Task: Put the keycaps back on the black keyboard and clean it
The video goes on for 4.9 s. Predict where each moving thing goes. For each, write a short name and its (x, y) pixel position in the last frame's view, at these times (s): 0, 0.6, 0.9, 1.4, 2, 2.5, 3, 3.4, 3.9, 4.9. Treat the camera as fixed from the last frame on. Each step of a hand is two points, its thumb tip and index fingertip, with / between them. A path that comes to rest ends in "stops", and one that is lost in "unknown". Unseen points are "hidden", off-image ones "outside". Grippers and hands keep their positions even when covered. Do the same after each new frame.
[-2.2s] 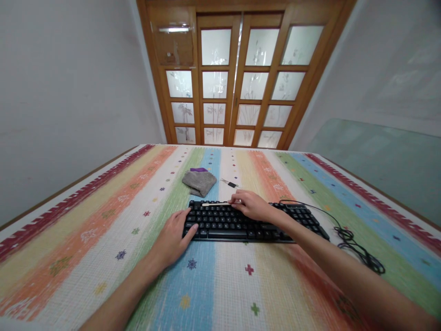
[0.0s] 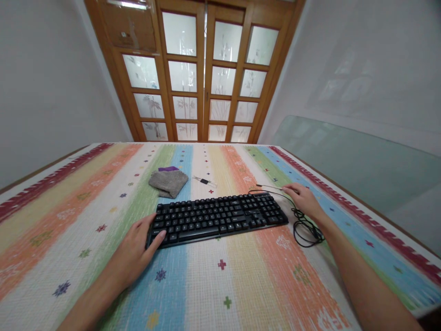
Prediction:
white toothbrush: (275, 188) (195, 208) (170, 210) (174, 211) (188, 209) (211, 207) (235, 205) (254, 202) (274, 200) (288, 190)
left hand: (162, 231)/(157, 214) (157, 227)/(157, 224) (155, 227)/(155, 229) (156, 228)/(155, 231) (158, 227)/(158, 218) (164, 230)/(162, 216) stops
right hand: (283, 188)/(280, 192) (208, 206)/(208, 211) (181, 207)/(181, 210) (183, 209)/(185, 212) (199, 208)/(200, 215) (220, 206)/(220, 214) (245, 204)/(242, 208) (264, 201)/(260, 204) (282, 201)/(279, 204) (296, 191)/(295, 194)

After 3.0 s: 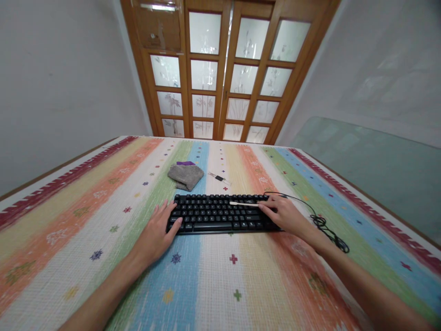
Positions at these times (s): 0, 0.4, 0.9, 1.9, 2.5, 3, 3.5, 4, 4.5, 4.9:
white toothbrush: (249, 204) (269, 204) (291, 204) (309, 194) (198, 208) (188, 208) (203, 208) (224, 209) (245, 209) (264, 207)
right hand: (261, 204)/(256, 208) (280, 203)/(276, 206) (301, 205)/(297, 208) (319, 196)/(317, 200) (209, 206)/(208, 210) (195, 207)/(195, 211) (214, 206)/(217, 216) (234, 207)/(234, 216) (254, 208)/(251, 213) (272, 206)/(274, 210)

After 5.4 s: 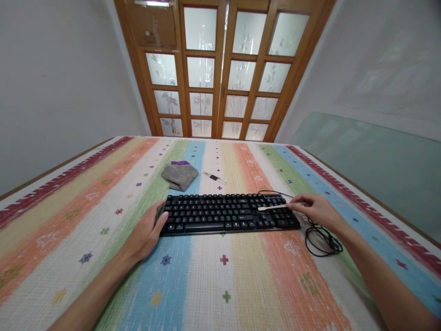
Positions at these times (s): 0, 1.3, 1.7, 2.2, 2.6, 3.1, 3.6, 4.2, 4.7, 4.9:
white toothbrush: (278, 206) (311, 198) (249, 206) (184, 208) (178, 212) (198, 213) (228, 213) (260, 213) (269, 213) (261, 214)
left hand: (166, 212)/(166, 202) (164, 216)/(173, 199) (165, 217)/(169, 195) (169, 223)/(173, 199) (170, 222)/(175, 204) stops
right hand: (285, 202)/(289, 207) (312, 197)/(312, 201) (259, 203)/(258, 207) (195, 204)/(195, 207) (183, 211)/(183, 213) (208, 211)/(210, 221) (238, 209)/(238, 217) (271, 211)/(270, 217) (278, 212)/(277, 217) (272, 213)/(269, 218)

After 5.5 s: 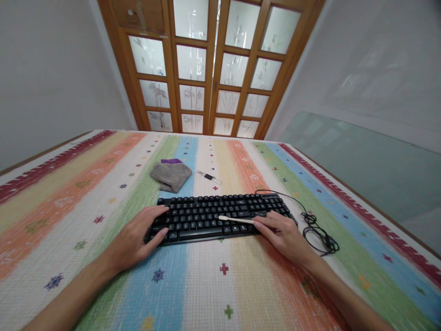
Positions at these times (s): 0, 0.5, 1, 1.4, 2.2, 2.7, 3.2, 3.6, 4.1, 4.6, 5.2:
white toothbrush: (243, 220) (204, 221) (192, 220) (238, 218) (295, 210) (295, 214) (311, 213) (323, 210) (258, 219) (217, 221) (177, 227)
left hand: (165, 230)/(169, 211) (163, 230)/(169, 212) (163, 229)/(169, 213) (164, 230)/(171, 220) (165, 231)/(171, 218) (166, 231)/(171, 218) (166, 231)/(171, 218) (166, 231)/(171, 219) (165, 231)/(170, 219) (164, 233)/(171, 219) (165, 235)/(170, 215)
right hand: (256, 223)/(251, 225) (216, 224)/(215, 228) (203, 221)/(207, 228) (248, 218)/(245, 222) (309, 212)/(306, 216) (304, 215)/(301, 220) (319, 213)/(317, 216) (334, 210)/(333, 215) (271, 216)/(270, 219) (230, 218)/(230, 222) (189, 228)/(190, 231)

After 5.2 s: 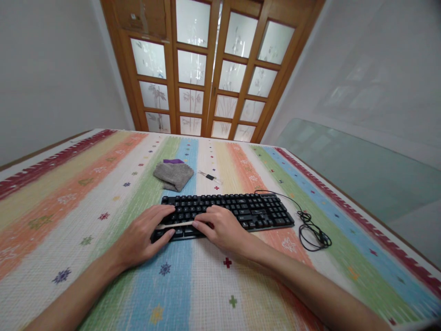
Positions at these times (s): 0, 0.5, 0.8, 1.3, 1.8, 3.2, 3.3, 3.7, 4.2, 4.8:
white toothbrush: (183, 223) (180, 224) (189, 224) (210, 224) (225, 223) (266, 219) (268, 219) (281, 218) (289, 217) (293, 217)
right hand: (194, 224)/(195, 227) (189, 227)/(195, 232) (201, 226)/(207, 233) (221, 223)/(228, 233) (235, 222)/(245, 234) (275, 219)/(283, 232) (278, 219)/(286, 231) (291, 219)/(288, 224) (298, 217)/(298, 224) (304, 217)/(300, 221)

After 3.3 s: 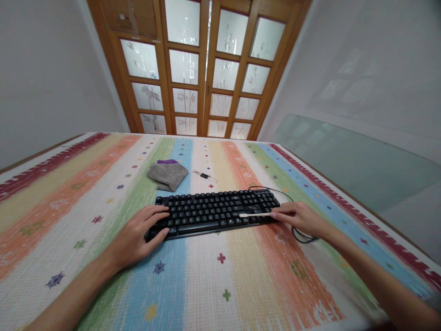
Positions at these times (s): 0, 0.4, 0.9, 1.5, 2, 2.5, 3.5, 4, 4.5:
white toothbrush: (261, 214) (273, 213) (282, 211) (285, 211) (292, 211) (293, 209) (184, 223) (181, 225) (209, 226)
left hand: (166, 229)/(171, 218) (166, 229)/(171, 217) (166, 229)/(171, 217) (166, 229)/(171, 217) (166, 229)/(170, 218) (166, 229)/(171, 218) (164, 241)/(169, 211) stops
right hand: (270, 214)/(278, 225) (282, 213)/(281, 218) (290, 210)/(290, 217) (295, 210)/(293, 215) (300, 211)/(297, 213) (304, 208)/(302, 213) (195, 218)/(195, 221) (191, 221)/(191, 222) (219, 222)/(220, 224)

